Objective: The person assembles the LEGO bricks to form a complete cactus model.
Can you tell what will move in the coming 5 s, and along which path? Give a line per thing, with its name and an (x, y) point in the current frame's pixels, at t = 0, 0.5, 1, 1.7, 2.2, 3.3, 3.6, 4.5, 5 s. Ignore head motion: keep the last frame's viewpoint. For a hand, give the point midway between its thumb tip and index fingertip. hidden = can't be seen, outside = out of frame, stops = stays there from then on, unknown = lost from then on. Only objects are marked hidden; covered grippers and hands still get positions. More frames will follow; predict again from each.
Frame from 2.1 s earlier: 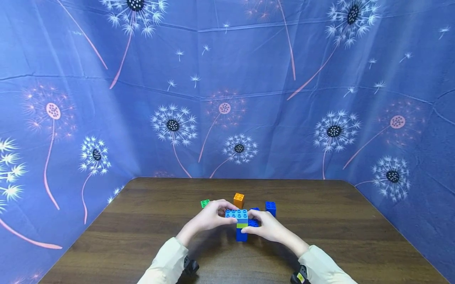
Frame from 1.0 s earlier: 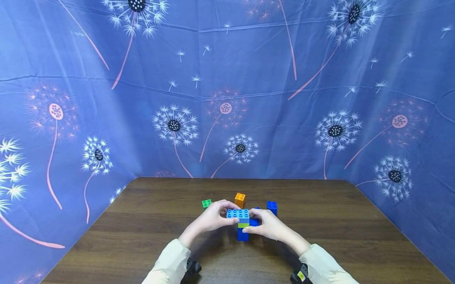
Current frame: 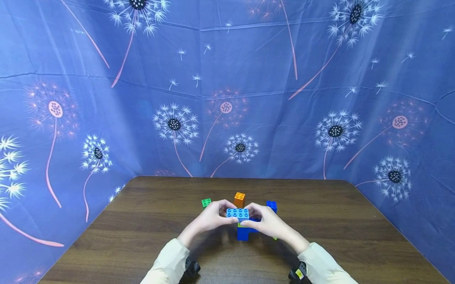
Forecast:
left hand: (241, 217) (239, 217) (236, 217) (226, 204) (219, 201) (211, 204) (210, 206) stops

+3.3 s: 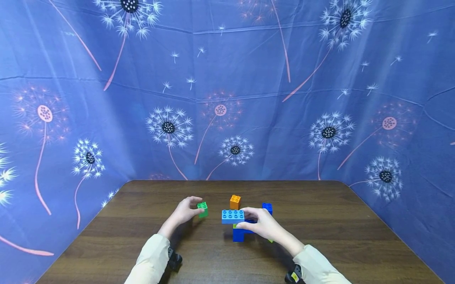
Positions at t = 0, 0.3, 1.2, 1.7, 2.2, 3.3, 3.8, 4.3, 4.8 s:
green square LEGO brick: (203, 209) (203, 210) (203, 212) (205, 211) (210, 210) (216, 204) (218, 203) (220, 206) (221, 207)
left hand: (206, 207) (206, 209) (207, 211) (209, 210) (214, 209) (220, 201) (223, 201) (225, 203) (227, 204)

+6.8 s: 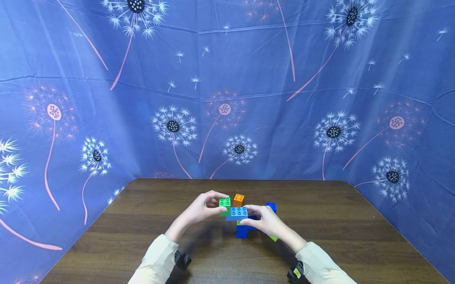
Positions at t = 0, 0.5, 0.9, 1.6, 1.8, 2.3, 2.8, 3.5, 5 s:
left hand: (231, 205) (232, 205) (233, 206) (233, 206) (232, 206) (231, 205) (233, 207) (232, 210) (238, 219)

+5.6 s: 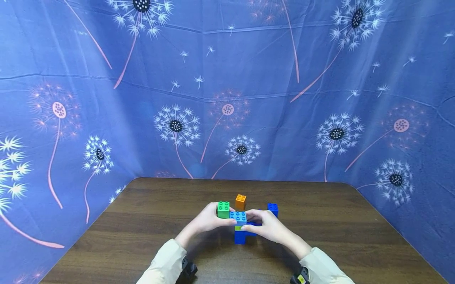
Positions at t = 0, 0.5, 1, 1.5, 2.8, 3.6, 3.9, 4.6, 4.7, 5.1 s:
flat lime green LEGO piece: (276, 239) (276, 239) (276, 239) (276, 239) (276, 234) (275, 228) (273, 225) (268, 224) (267, 224) (264, 223)
right hand: (246, 224) (253, 227) (261, 230) (270, 232) (278, 237) (278, 232) (275, 227) (270, 227) stops

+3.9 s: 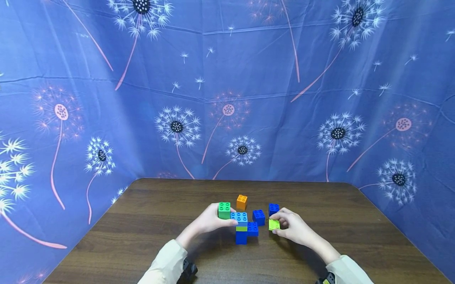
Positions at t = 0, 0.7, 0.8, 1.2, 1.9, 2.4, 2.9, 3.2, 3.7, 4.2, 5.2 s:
flat lime green LEGO piece: (274, 225) (269, 224) (268, 224) (265, 223) (261, 223) (258, 224) stops
right hand: (276, 227) (271, 227) (270, 227) (268, 226) (262, 226) (259, 227) (260, 227) (259, 228) (259, 228) (258, 228) (262, 226)

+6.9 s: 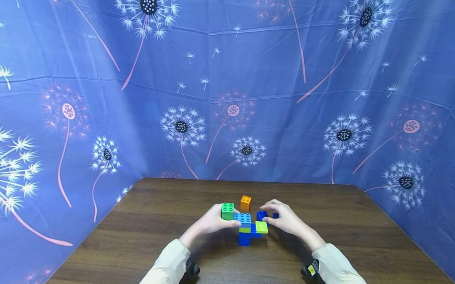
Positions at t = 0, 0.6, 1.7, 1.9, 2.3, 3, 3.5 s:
dark blue square LEGO brick: (262, 217) (263, 217) (265, 222) (267, 223) (269, 222) (272, 218) (275, 215)
right hand: (267, 216) (267, 218) (269, 225) (270, 225) (271, 223) (275, 216) (278, 214)

